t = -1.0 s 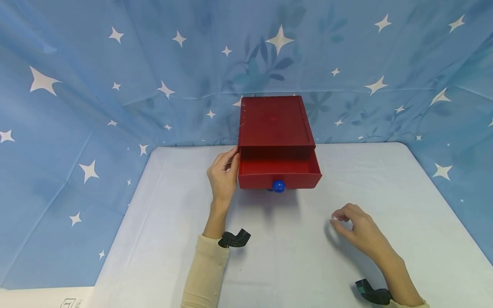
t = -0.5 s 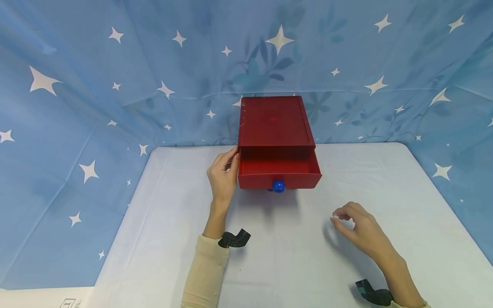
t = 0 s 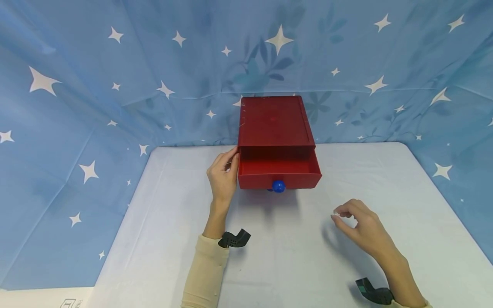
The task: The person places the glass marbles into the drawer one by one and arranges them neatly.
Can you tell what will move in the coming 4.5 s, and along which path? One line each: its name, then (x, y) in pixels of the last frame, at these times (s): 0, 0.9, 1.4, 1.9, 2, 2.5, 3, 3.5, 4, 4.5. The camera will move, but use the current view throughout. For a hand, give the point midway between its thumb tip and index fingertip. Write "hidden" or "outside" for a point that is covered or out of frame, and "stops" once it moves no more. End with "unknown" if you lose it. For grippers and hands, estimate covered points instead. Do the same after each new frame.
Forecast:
small clear glass marble: (336, 214) (338, 206) (338, 200) (337, 193) (336, 192) (328, 181) (317, 173) (308, 166) (301, 161) (297, 158)
right hand: (339, 218) (342, 210) (341, 204) (340, 196) (339, 195) (333, 184) (321, 178) (312, 171) (306, 166) (302, 162)

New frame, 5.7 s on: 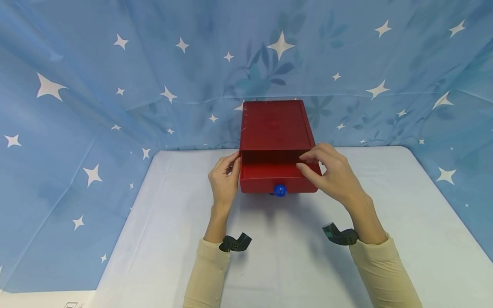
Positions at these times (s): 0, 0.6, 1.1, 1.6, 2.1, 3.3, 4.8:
red drawer with blue knob: (280, 180) (280, 180) (280, 180) (280, 180) (280, 180) (281, 179) (278, 165)
left hand: (243, 155) (242, 156) (241, 158) (243, 168) (242, 176) (246, 185) (245, 161)
right hand: (305, 165) (308, 167) (316, 169) (324, 178) (325, 183) (325, 182) (321, 161)

